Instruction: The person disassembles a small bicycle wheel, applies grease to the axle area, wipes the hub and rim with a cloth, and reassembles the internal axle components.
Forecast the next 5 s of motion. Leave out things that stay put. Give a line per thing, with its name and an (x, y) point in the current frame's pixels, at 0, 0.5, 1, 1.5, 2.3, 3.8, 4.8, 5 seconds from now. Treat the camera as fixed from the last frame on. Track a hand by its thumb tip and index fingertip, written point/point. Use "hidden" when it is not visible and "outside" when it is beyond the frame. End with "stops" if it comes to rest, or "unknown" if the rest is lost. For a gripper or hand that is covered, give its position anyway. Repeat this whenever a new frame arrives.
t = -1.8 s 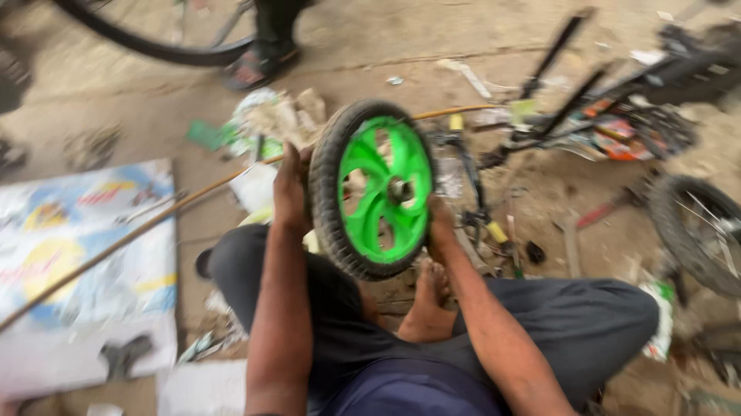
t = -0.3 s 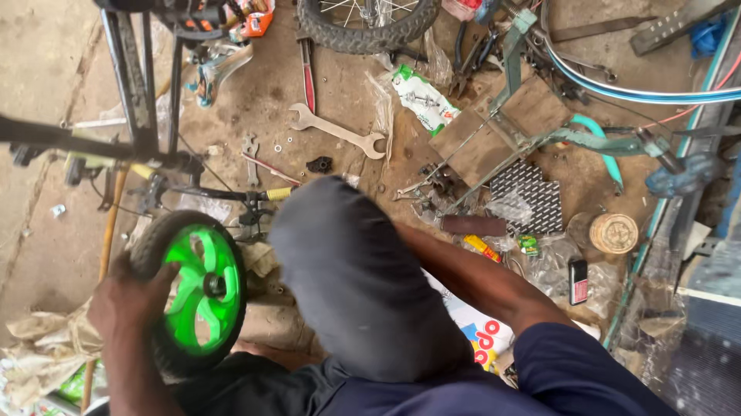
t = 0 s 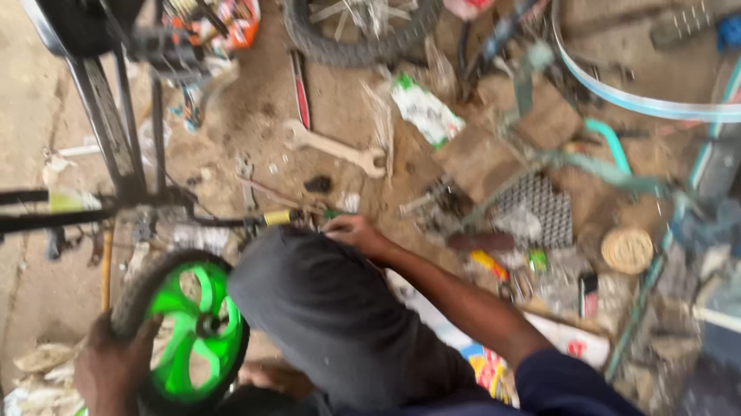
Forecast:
green plastic wheel with black tire: (183, 329) (185, 312) (187, 323) (185, 351) (172, 372) (162, 381) outside outside
small tub of red grease: (465, 6) (465, 6) (465, 6) outside (247, 173) (256, 319) outside outside
left hand: (159, 319)/(108, 311) (154, 323)/(117, 315) (162, 335)/(114, 329) (162, 380)/(116, 380) (165, 375)/(111, 382) (165, 384)/(107, 397) outside outside
right hand: (333, 244)/(331, 248) outside/(502, 16) (470, 12)/(468, 16) outside (262, 147)/(239, 120) (299, 295)/(275, 298) (242, 356)/(203, 340) (204, 384)/(147, 362)

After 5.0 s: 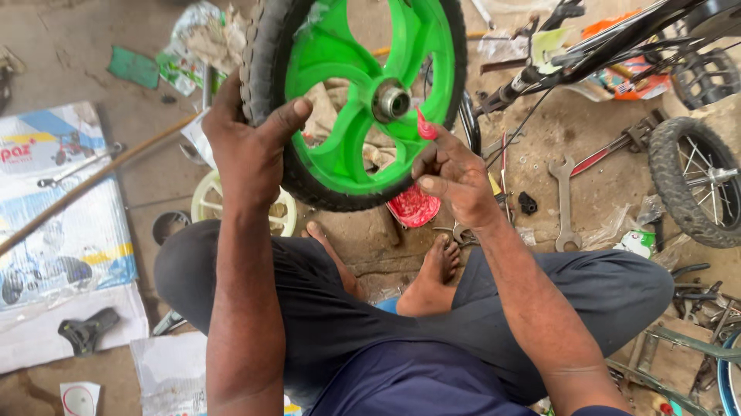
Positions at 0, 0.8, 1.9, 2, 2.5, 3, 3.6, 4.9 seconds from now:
green plastic wheel with black tire: (359, 87) (365, 101) (383, 71) (383, 73) (379, 60) (388, 7) (371, 69) (379, 69)
left hand: (306, 102)/(271, 60) (305, 123)/(275, 71) (312, 123)/(270, 63) (312, 121)/(270, 61) (309, 121)/(263, 64) (225, 147)/(257, 101) (303, 113)/(279, 83) (327, 126)/(293, 87)
right hand: (424, 184)/(425, 125) (439, 165)/(442, 132) (408, 164)/(420, 135) (432, 161)/(439, 128) (441, 169)/(482, 95) (525, 25)/outside (419, 156)/(461, 112) (451, 112)/(436, 104)

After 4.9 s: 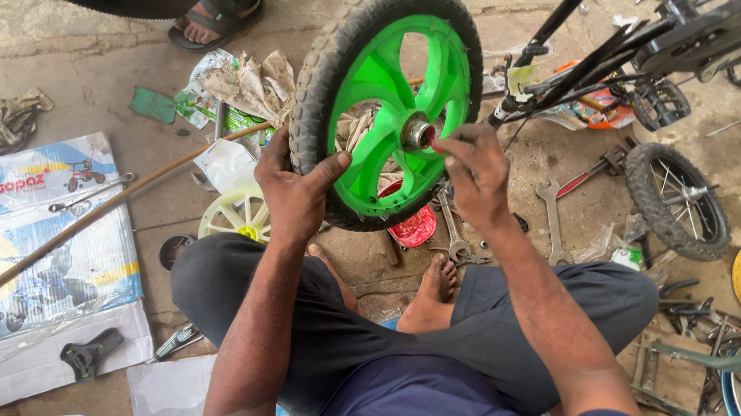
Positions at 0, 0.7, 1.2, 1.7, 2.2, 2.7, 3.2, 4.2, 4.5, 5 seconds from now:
green plastic wheel with black tire: (389, 112) (375, 87) (397, 119) (379, 100) (376, 99) (370, 99) (409, 141) (359, 110) stops
left hand: (346, 156)/(317, 126) (313, 162)/(289, 132) (324, 176)/(298, 132) (314, 157)/(287, 125) (317, 157)/(285, 116) (312, 163)/(282, 121) (280, 144)/(296, 121) (326, 148)/(286, 112) (320, 148)/(282, 111) (315, 145)/(285, 117)
right hand: (448, 150)/(435, 143) (470, 148)/(506, 121) (470, 68)/outside (447, 151)/(425, 137) (445, 145)/(429, 139) (494, 148)/(501, 124) (580, 20)/outside (423, 164)/(396, 140) (424, 160)/(419, 115) (411, 169)/(415, 131)

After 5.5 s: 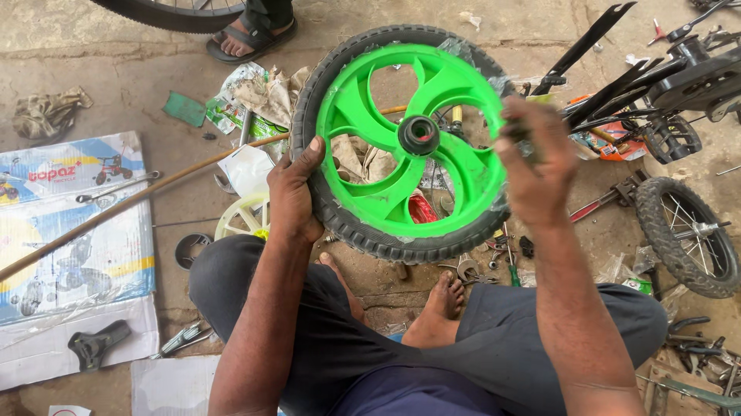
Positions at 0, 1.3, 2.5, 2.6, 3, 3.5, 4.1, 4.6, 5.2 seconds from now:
green plastic wheel with black tire: (408, 143) (459, 167) (459, 135) (456, 142) (437, 138) (440, 127) (451, 125) (454, 122) (385, 172)
left hand: (315, 141)/(323, 142) (332, 146)/(354, 156) (376, 184)/(338, 137) (372, 183)/(336, 137) (363, 178)/(326, 143) (373, 186)/(324, 150) (398, 202)/(341, 156) (376, 208)/(347, 165) (357, 196)/(336, 167)
right hand: (499, 138)/(508, 106) (589, 189)/(657, 136) (465, 205)/(519, 126) (467, 210)/(519, 122) (449, 197)/(503, 104) (449, 195)/(495, 153) (462, 184)/(506, 161) (566, 153)/(591, 128) (483, 193)/(495, 175)

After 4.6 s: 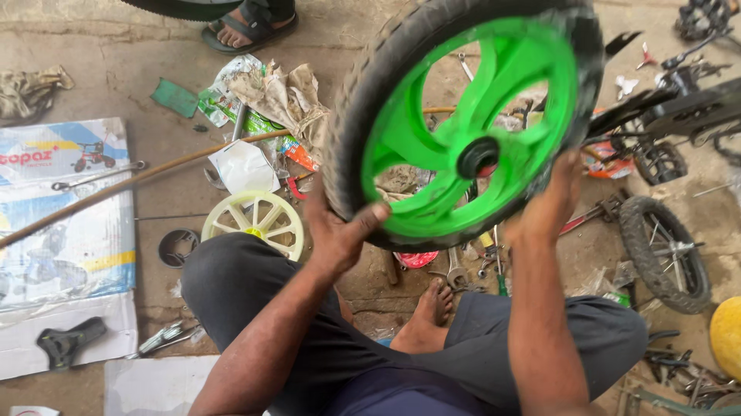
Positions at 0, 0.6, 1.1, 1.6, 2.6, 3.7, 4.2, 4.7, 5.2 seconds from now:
green plastic wheel with black tire: (463, 122) (391, 170) (330, 148) (340, 157) (353, 139) (389, 170) (385, 168) (386, 162) (386, 153)
left hand: (382, 207)/(352, 160) (361, 193)/(341, 162) (324, 162)/(283, 146) (339, 171)/(293, 149) (325, 168)/(294, 152) (338, 177)/(323, 160) (338, 177)/(322, 158) (348, 180)/(324, 165) (351, 187)/(318, 158)
right hand: (572, 160)/(596, 136) (483, 195)/(495, 177) (400, 272)/(394, 236) (395, 269)/(398, 261) (439, 218)/(434, 191) (436, 178)/(430, 170) (447, 205)/(434, 188) (439, 204)/(427, 193) (414, 239)/(409, 189)

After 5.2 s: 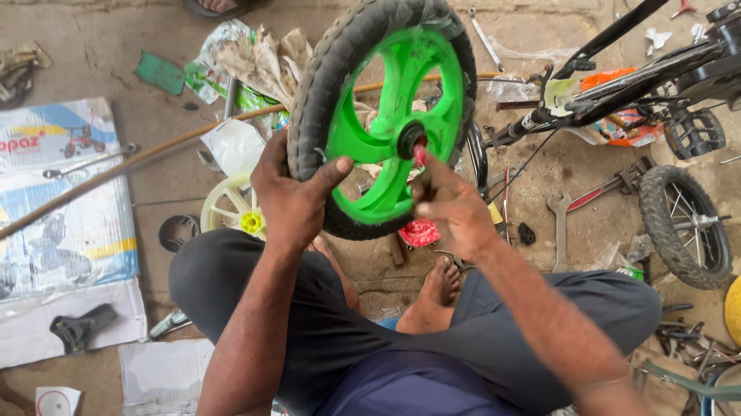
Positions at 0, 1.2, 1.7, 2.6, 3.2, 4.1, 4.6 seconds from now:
green plastic wheel with black tire: (386, 119) (368, 65) (371, 78) (395, 51) (378, 51) (380, 94) (416, 126)
left hand: (348, 159)/(311, 127) (309, 128)/(279, 99) (319, 137)/(290, 107) (321, 141)/(303, 113) (326, 135)/(298, 113) (349, 130)/(324, 118) (378, 159)/(356, 128)
right hand: (421, 210)/(414, 156) (435, 134)/(426, 104) (439, 127)/(417, 121) (395, 139)/(462, 85) (436, 148)/(454, 95) (406, 181)/(397, 141) (467, 215)/(482, 182)

